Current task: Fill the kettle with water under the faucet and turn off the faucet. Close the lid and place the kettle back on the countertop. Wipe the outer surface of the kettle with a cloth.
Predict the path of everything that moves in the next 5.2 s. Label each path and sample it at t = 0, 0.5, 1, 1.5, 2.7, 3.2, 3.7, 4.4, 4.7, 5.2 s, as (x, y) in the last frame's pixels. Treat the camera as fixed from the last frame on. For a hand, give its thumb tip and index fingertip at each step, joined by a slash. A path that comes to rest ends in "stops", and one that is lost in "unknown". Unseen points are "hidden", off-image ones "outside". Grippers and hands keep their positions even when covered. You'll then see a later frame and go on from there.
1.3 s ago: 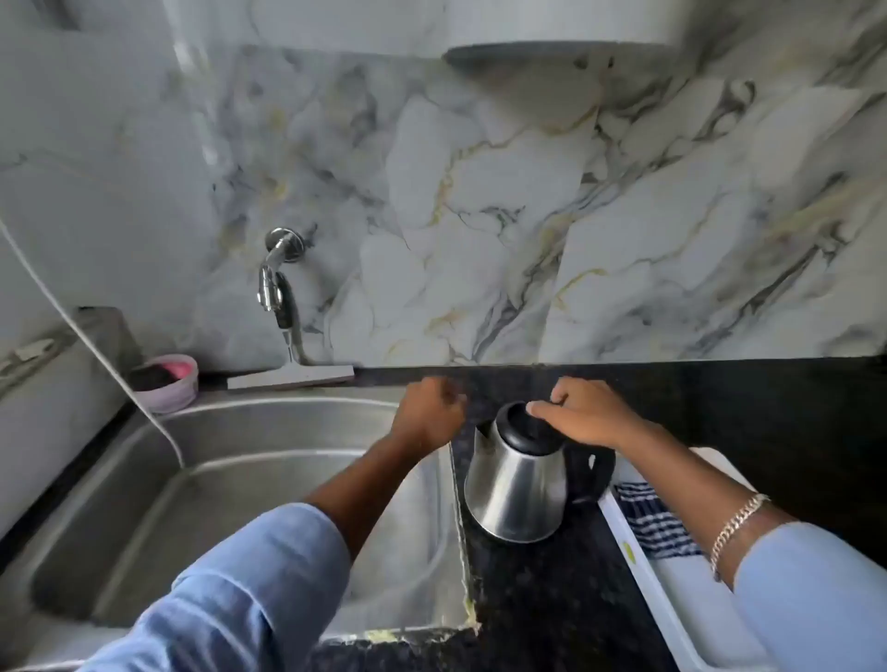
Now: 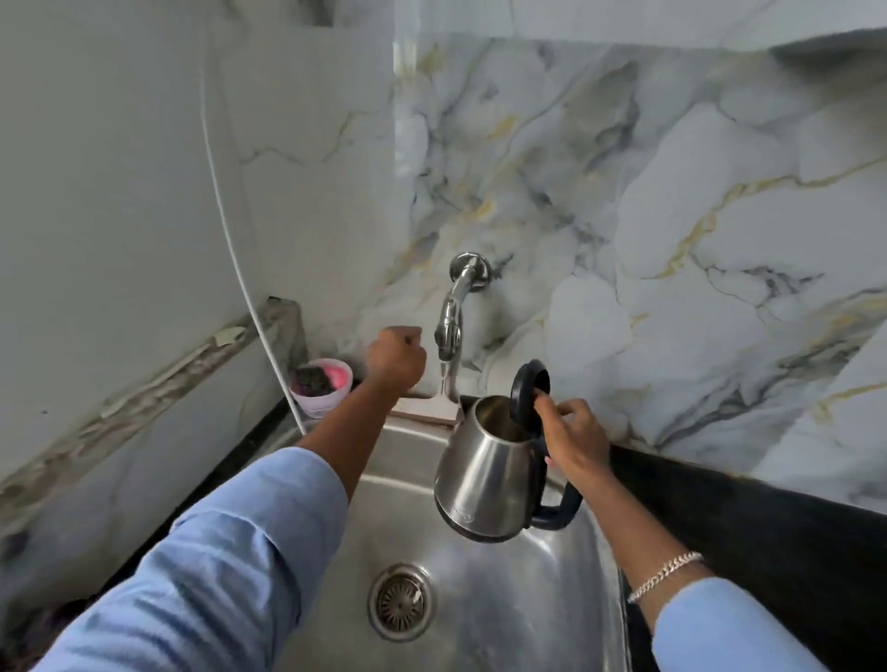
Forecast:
stainless steel kettle with black lid and handle: (495, 468) (443, 415) (449, 410) (452, 417) outside outside outside outside stops
left hand: (408, 352)/(426, 353) (434, 337)/(448, 333) (432, 339)/(447, 338) (460, 334)/(440, 338) (718, 612)/(709, 574) (762, 635)/(755, 601) (775, 651)/(800, 623) (781, 655)/(802, 625) (774, 649)/(800, 619) (766, 647)/(800, 621)
right hand: (536, 391)/(546, 415) (493, 355)/(503, 375) (504, 353)/(511, 379) (504, 351)/(515, 386) (800, 607)/outside outside outside outside outside outside

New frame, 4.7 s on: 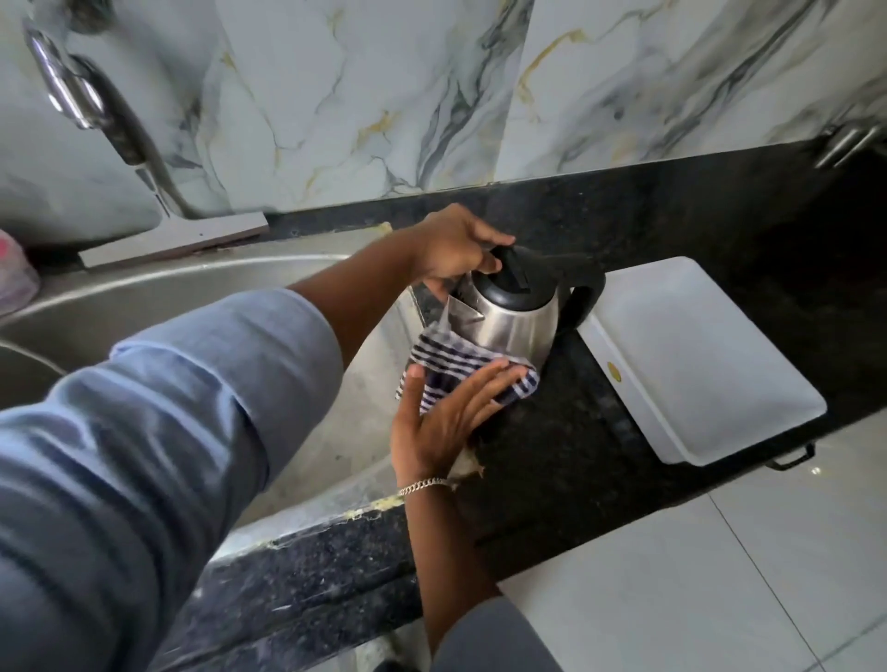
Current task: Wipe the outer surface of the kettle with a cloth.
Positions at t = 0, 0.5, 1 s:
stainless steel kettle with black lid and handle: (507, 313) (506, 313) (531, 320)
blue and white checkered cloth: (460, 367) (497, 357) (685, 355)
left hand: (498, 265)/(513, 239) (493, 267)/(513, 240) (687, 346)/(672, 278)
right hand: (419, 360)/(504, 359) (461, 353)/(542, 340) (674, 312)/(655, 319)

